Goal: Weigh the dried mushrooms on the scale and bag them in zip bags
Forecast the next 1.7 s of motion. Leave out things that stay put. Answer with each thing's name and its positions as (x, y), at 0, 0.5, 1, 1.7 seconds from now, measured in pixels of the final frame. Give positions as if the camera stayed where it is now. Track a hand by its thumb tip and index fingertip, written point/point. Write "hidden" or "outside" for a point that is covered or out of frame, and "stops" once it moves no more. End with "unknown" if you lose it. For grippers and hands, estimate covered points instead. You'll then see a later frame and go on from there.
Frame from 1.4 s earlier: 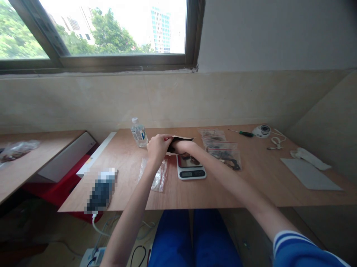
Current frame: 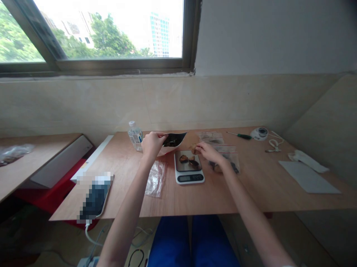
light tan dried mushroom: (194, 149) (187, 152) (188, 150) (184, 155)
right hand: (196, 147)/(195, 151) (188, 151)/(188, 153) (189, 149)/(193, 155) (185, 164)/(184, 163)

